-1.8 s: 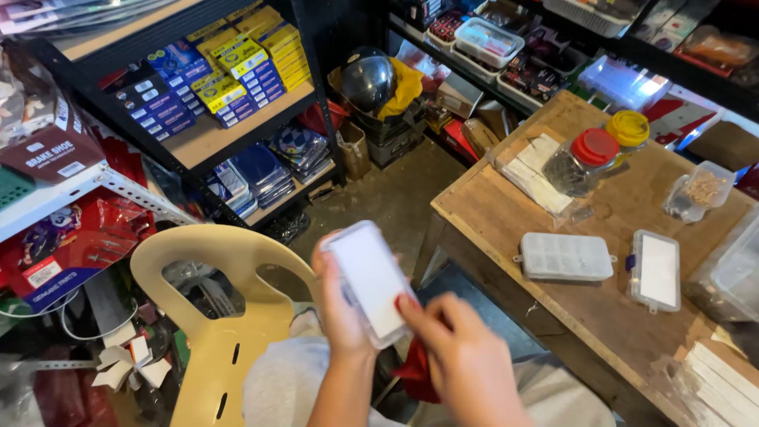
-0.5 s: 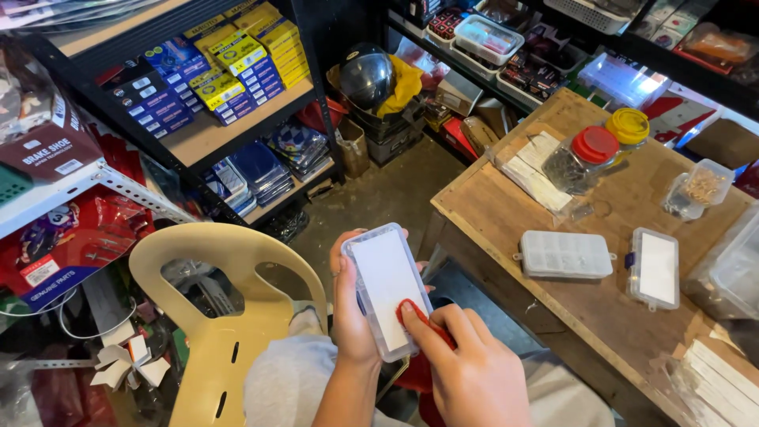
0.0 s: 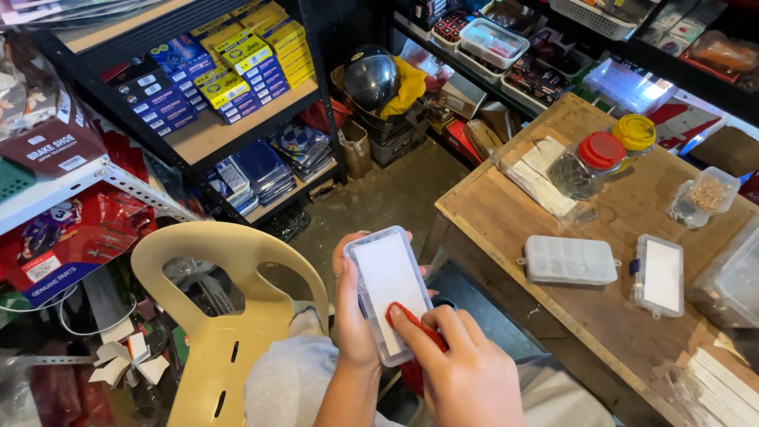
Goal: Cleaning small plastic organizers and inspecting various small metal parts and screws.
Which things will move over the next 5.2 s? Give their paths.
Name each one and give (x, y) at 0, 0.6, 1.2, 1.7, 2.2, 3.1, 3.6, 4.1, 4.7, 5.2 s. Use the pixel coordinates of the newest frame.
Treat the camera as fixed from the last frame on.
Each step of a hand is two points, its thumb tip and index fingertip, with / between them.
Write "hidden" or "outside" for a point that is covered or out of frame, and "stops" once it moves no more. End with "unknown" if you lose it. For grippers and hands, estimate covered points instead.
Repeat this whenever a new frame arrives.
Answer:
clear plastic washer organizer box: (390, 294) (389, 286) (391, 284) (391, 282) (404, 286) (402, 289) (401, 290) (388, 282) (378, 279) (368, 282)
red cleaning cloth: (416, 368) (419, 367) (418, 359) (404, 359) (410, 379) (414, 369) (414, 378) (395, 377) (390, 372) (388, 379)
left hand: (347, 264)/(366, 235) (343, 255)/(359, 230) (351, 255)/(367, 234) (356, 253)/(368, 234) (372, 261)/(387, 243) (372, 261)/(390, 243) (369, 262)/(388, 243) (346, 261)/(356, 233) (333, 260)/(346, 233) (317, 269)/(330, 237)
right hand: (419, 357)/(395, 312) (423, 368)/(402, 329) (419, 356)/(402, 316) (406, 333)/(389, 294) (412, 322)/(402, 274) (417, 311)/(398, 272) (414, 320)/(394, 278) (399, 355)/(384, 310) (395, 362)/(376, 318) (390, 365)/(369, 334)

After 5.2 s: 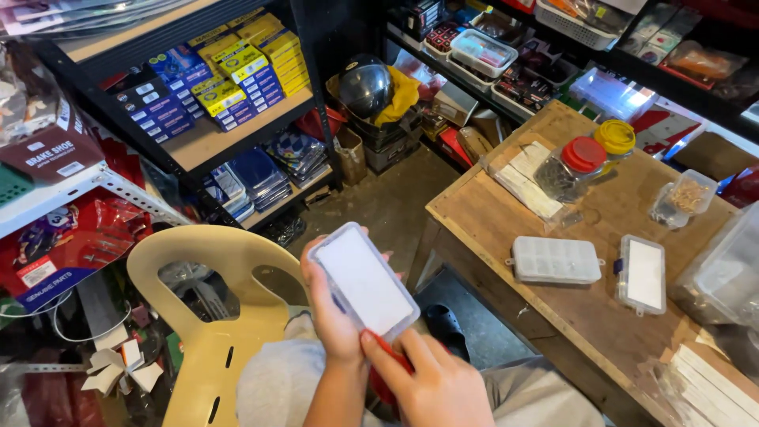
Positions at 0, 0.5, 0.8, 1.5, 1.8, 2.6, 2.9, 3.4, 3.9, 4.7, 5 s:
clear plastic washer organizer box: (364, 282) (360, 281) (369, 283) (373, 284) (393, 284) (403, 295) (416, 309) (409, 293) (426, 322) stops
red cleaning cloth: (383, 377) (391, 378) (387, 370) (411, 361) (472, 328) (429, 346) (432, 367) (426, 354) (450, 357) (453, 345) (460, 344)
left hand: (314, 268)/(327, 238) (306, 270)/(323, 240) (318, 270)/(332, 238) (336, 262)/(350, 239) (357, 267)/(379, 247) (367, 260)/(388, 237) (387, 263)/(416, 251) (390, 256)/(404, 235) (425, 281)/(433, 266) (435, 290)/(438, 262) (428, 286)/(409, 250)
right hand: (385, 364)/(365, 332) (394, 373)/(369, 335) (395, 362)/(371, 325) (413, 336)/(394, 299) (392, 333)/(377, 297) (442, 305)/(428, 271) (442, 305)/(456, 251) (445, 345)/(450, 279) (475, 296)/(475, 236) (460, 262)/(441, 245) (461, 273)/(444, 281)

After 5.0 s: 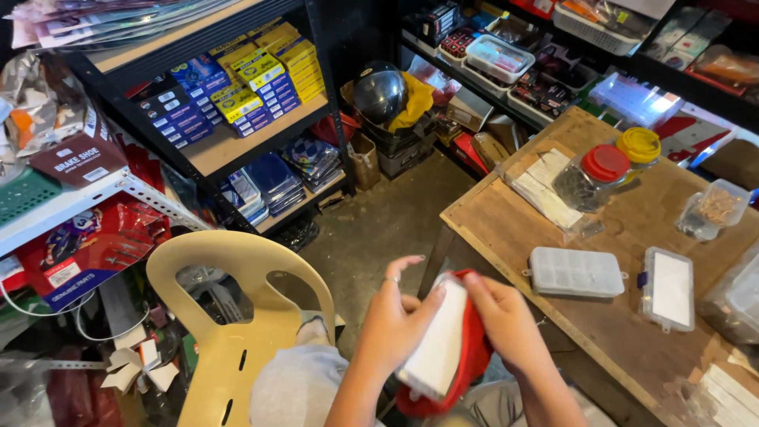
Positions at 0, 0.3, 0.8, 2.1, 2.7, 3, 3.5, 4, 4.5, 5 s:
clear plastic washer organizer box: (438, 337) (469, 298) (464, 312) (468, 351) (442, 326) (472, 342) (427, 317) (425, 313) (435, 327) (440, 335)
red cleaning cloth: (470, 356) (482, 330) (503, 338) (502, 359) (470, 374) (508, 361) (440, 396) (436, 393) (463, 378) (419, 405)
left hand: (436, 296)/(417, 260) (455, 305)/(420, 259) (452, 307)/(447, 285) (474, 330)/(451, 264) (442, 303)/(431, 260) (468, 311)/(459, 274) (414, 287)/(405, 262) (423, 293)/(403, 257) (434, 301)/(429, 267) (443, 304)/(427, 270)
right hand: (470, 283)/(452, 291) (530, 274)/(504, 270) (532, 272)/(494, 248) (505, 244)/(473, 222) (497, 317)/(455, 309) (541, 273)/(480, 240) (469, 317)/(416, 307) (460, 318)/(432, 329) (460, 324)/(457, 338) (486, 342)/(453, 313)

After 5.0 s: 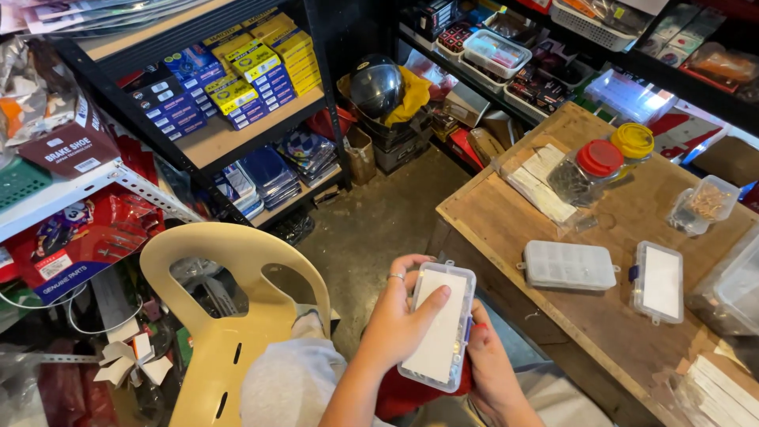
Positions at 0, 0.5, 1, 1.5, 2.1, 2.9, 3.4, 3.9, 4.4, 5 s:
clear plastic washer organizer box: (438, 326) (433, 323) (432, 327) (437, 326) (453, 346) (504, 321) (507, 307) (503, 314) (483, 325) (476, 323)
red cleaning cloth: (415, 394) (424, 397) (451, 387) (458, 386) (424, 414) (471, 387) (469, 378) (460, 378) (428, 392) (438, 402)
left hand: (441, 295)/(426, 261) (435, 294)/(421, 264) (435, 297)/(420, 268) (440, 296)/(426, 268) (465, 322)/(467, 284) (493, 365)/(499, 317) (503, 346)/(504, 314) (491, 340)/(486, 301) (431, 293)/(444, 277) (390, 282)/(430, 271)
right hand: (483, 333)/(451, 305) (473, 323)/(436, 322) (463, 327)/(443, 341) (490, 345)/(466, 353) (465, 378)/(432, 341) (504, 364)/(478, 293) (532, 354)/(504, 271) (520, 361)/(494, 277) (513, 369)/(477, 293) (509, 374)/(469, 318)

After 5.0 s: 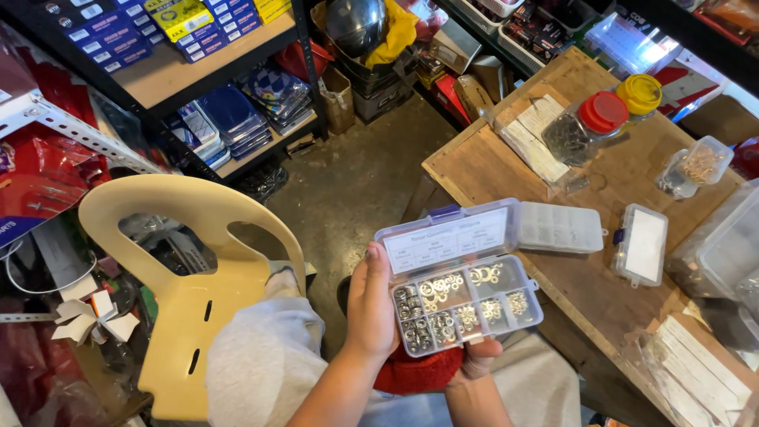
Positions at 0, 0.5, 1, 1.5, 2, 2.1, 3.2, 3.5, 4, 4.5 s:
clear plastic washer organizer box: (459, 294) (448, 292) (444, 292) (442, 293) (443, 299) (445, 301) (496, 304) (464, 305) (441, 303) (437, 293)
red cleaning cloth: (416, 371) (413, 367) (414, 369) (414, 369) (414, 369) (414, 369) (439, 363) (435, 366) (413, 375) (413, 368)
left hand: (369, 252)/(412, 239) (356, 238)/(406, 229) (355, 239)/(406, 232) (352, 237)/(402, 232) (360, 234)/(400, 231) (370, 240)/(408, 236) (476, 358)/(472, 266) (417, 264)/(435, 249) (373, 233)/(405, 255) (381, 239)/(402, 255)
right hand: (489, 344)/(451, 287) (470, 347)/(443, 291) (469, 351)/(443, 283) (468, 349)/(441, 282) (443, 355)/(448, 278) (439, 356)/(450, 279) (479, 307)/(473, 269) (460, 318)/(459, 275) (443, 328)/(447, 279) (434, 341)/(441, 285)

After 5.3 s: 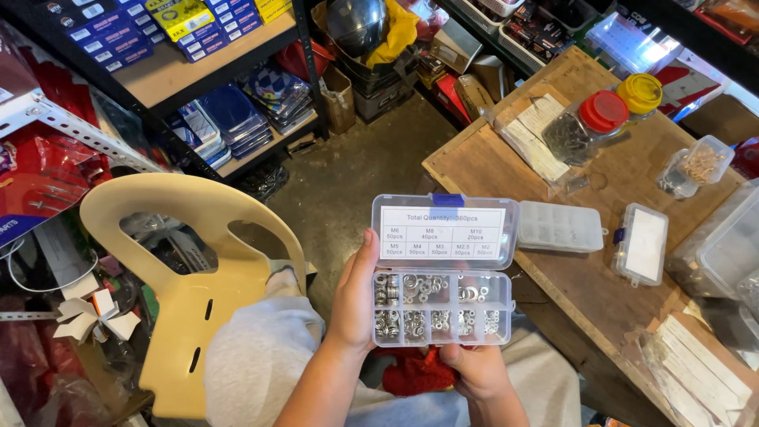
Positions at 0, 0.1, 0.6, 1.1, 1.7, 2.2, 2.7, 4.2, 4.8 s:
clear plastic washer organizer box: (442, 292) (442, 292) (445, 292) (443, 277) (434, 274) (443, 297) (444, 293) (450, 300) (448, 300)
red cleaning cloth: (415, 371) (415, 371) (424, 369) (424, 360) (441, 356) (504, 364) (477, 368) (475, 386) (480, 389)
left hand: (365, 237)/(410, 232) (364, 237)/(412, 235) (372, 239)/(419, 240) (370, 230)/(410, 230) (349, 238)/(392, 221) (356, 253)/(405, 243) (362, 244)/(408, 242) (379, 255)/(424, 260) (376, 251)/(425, 259)
right hand: (447, 350)/(449, 294) (448, 351)/(452, 293) (450, 354)/(447, 295) (452, 333)/(469, 272) (482, 351)/(492, 253) (504, 338)/(489, 285) (482, 336)/(491, 283) (482, 356)/(446, 276) (484, 369)/(436, 286)

